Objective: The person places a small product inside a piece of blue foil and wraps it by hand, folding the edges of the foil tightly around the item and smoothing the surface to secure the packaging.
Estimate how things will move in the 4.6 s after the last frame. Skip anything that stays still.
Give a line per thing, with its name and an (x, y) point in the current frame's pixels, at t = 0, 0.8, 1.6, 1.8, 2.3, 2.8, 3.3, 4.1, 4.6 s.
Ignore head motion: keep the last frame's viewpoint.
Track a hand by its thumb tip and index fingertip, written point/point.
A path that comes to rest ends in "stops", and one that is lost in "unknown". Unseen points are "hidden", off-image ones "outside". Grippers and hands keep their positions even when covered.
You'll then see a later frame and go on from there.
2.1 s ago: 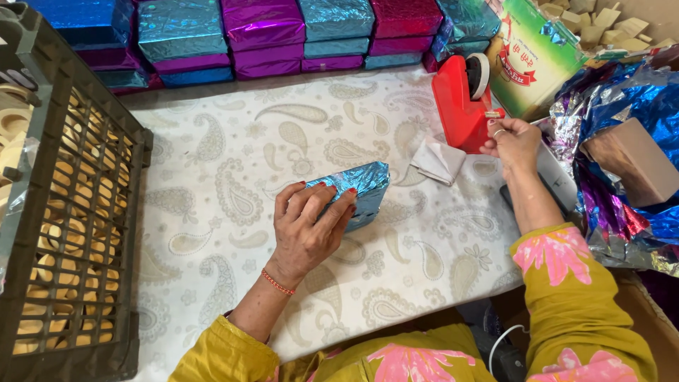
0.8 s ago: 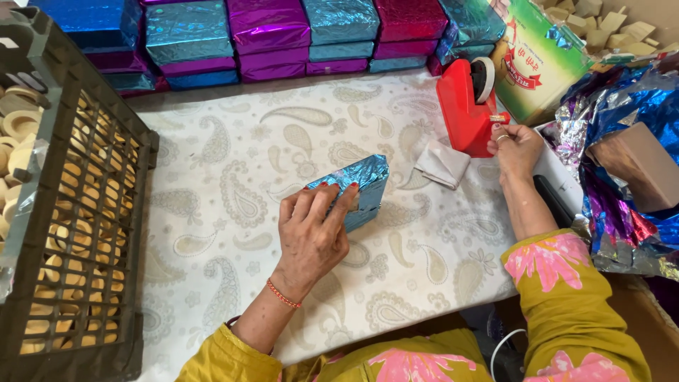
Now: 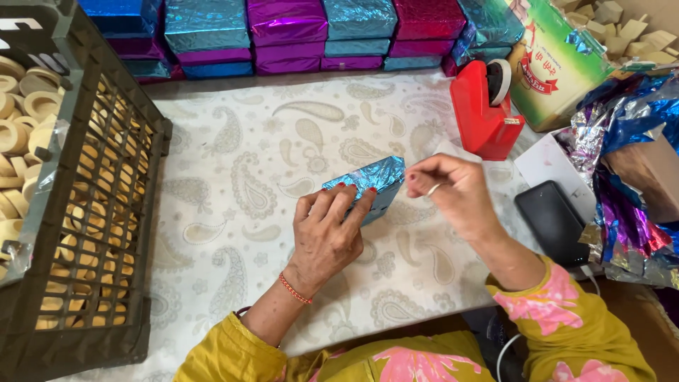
box wrapped in blue foil: (367, 190) (364, 189) (370, 188) (371, 185) (367, 187) (371, 184) (373, 183) (379, 181) (375, 185)
left hand: (346, 215)/(370, 188) (352, 219)/(372, 190) (350, 215)/(374, 190) (350, 215)/(375, 188) (349, 211)/(373, 185) (354, 205)/(368, 185) (359, 200)/(354, 179) (359, 200)/(362, 186) (354, 203)/(358, 191)
right hand: (414, 178)/(411, 174) (387, 188)/(389, 176) (390, 196)/(401, 172) (401, 193)/(414, 165) (384, 188)/(380, 171) (386, 200)/(407, 151) (392, 192)/(410, 150) (428, 178)/(431, 133) (529, 109)/(530, 113)

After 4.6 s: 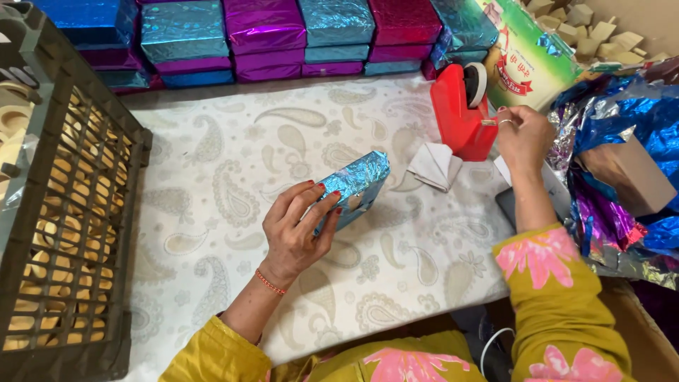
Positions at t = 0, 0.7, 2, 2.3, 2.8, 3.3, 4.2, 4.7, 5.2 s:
right hand: (504, 109)/(505, 113) (487, 112)/(488, 115) (493, 122)/(495, 111) (493, 125)/(497, 113) (489, 132)/(497, 125) (507, 122)/(493, 136) (495, 129)/(491, 134) stops

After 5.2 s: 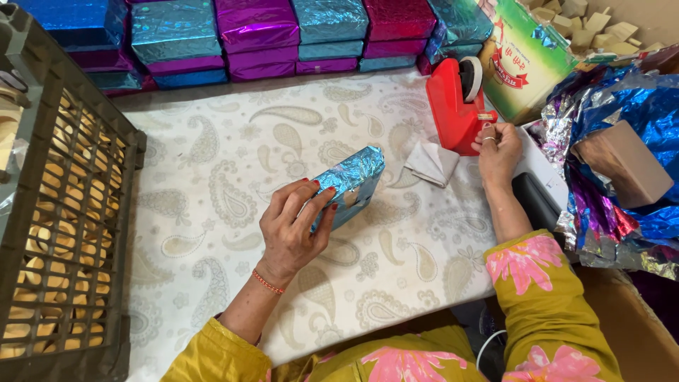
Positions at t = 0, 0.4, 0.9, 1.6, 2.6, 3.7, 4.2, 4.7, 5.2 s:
left hand: (329, 202)/(331, 190) (327, 201)/(328, 189) (326, 202)/(327, 190) (325, 203)/(326, 190) (333, 207)/(331, 199) (338, 214)/(343, 202) (335, 212)/(337, 197) (328, 205)/(322, 187) (348, 214)/(309, 161)
right hand: (487, 124)/(485, 129) (485, 125)/(485, 132) (485, 126)/(488, 133) (486, 125)/(489, 131) (407, 176)/(402, 181) (356, 208)/(355, 213) (351, 208)/(356, 213) (393, 150)/(387, 133) (371, 187)/(367, 169)

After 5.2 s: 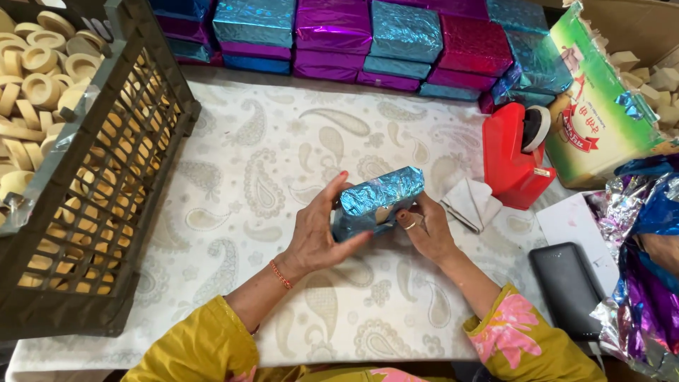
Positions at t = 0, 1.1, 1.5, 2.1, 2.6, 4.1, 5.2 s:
box wrapped in blue foil: (379, 202) (339, 160) (369, 176) (394, 182) (391, 207) (371, 204) (393, 200)
left hand: (368, 234)/(343, 173) (318, 179)/(315, 165) (347, 204)/(337, 174) (332, 188)/(310, 153) (365, 227)/(352, 184) (379, 264)/(359, 238) (350, 227)/(339, 180)
right hand: (398, 213)/(398, 194) (402, 204)/(399, 186) (399, 209)/(395, 196) (424, 193)/(443, 162) (399, 232)/(437, 188) (400, 216)/(407, 197) (399, 221)/(412, 192)

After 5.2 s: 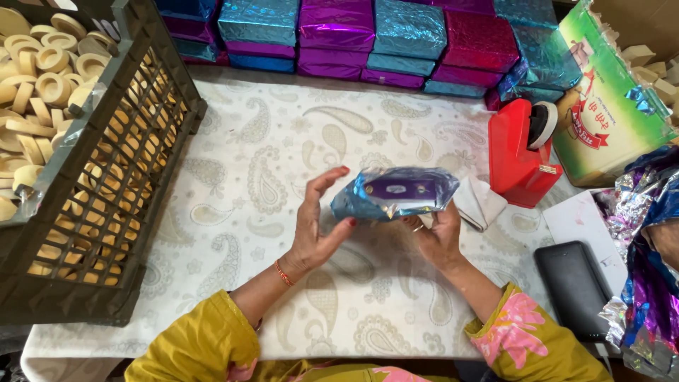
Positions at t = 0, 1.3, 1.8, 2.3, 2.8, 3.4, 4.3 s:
box wrapped in blue foil: (395, 195) (381, 208) (383, 214) (383, 214) (381, 210) (386, 223) (379, 228)
left hand: (350, 221)/(339, 173) (368, 232)/(356, 209) (368, 232)/(358, 216) (366, 230)/(357, 219) (367, 231)/(344, 211) (373, 248)/(364, 230) (381, 265)/(367, 248)
right hand: (400, 216)/(414, 187) (406, 223)/(414, 203) (406, 226)/(409, 213) (402, 226)/(405, 214) (400, 235)/(413, 207) (387, 285)/(398, 233) (378, 281)/(395, 247)

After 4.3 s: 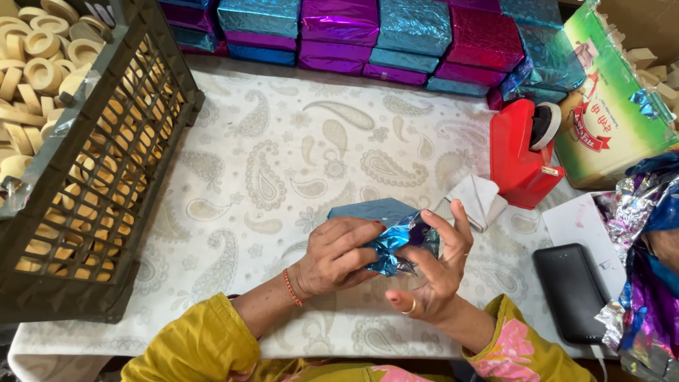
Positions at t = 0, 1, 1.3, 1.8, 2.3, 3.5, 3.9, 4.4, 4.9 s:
box wrapped in blue foil: (384, 231) (380, 204) (383, 211) (387, 221) (386, 217) (386, 221) stops
left hand: (385, 269)/(372, 252) (369, 226)/(345, 205) (369, 231)/(358, 210) (374, 238)/(364, 224) (375, 230)/(358, 191) (369, 234)/(378, 219) (363, 234)/(378, 222) (359, 231)/(375, 223) (370, 244)/(382, 215)
right hand: (383, 286)/(400, 251) (431, 227)/(430, 204) (416, 234)/(426, 213) (410, 237)/(415, 225) (408, 228)/(427, 195) (404, 234)/(413, 224) (406, 239)/(413, 220) (405, 233)/(410, 217) (408, 223)/(418, 215)

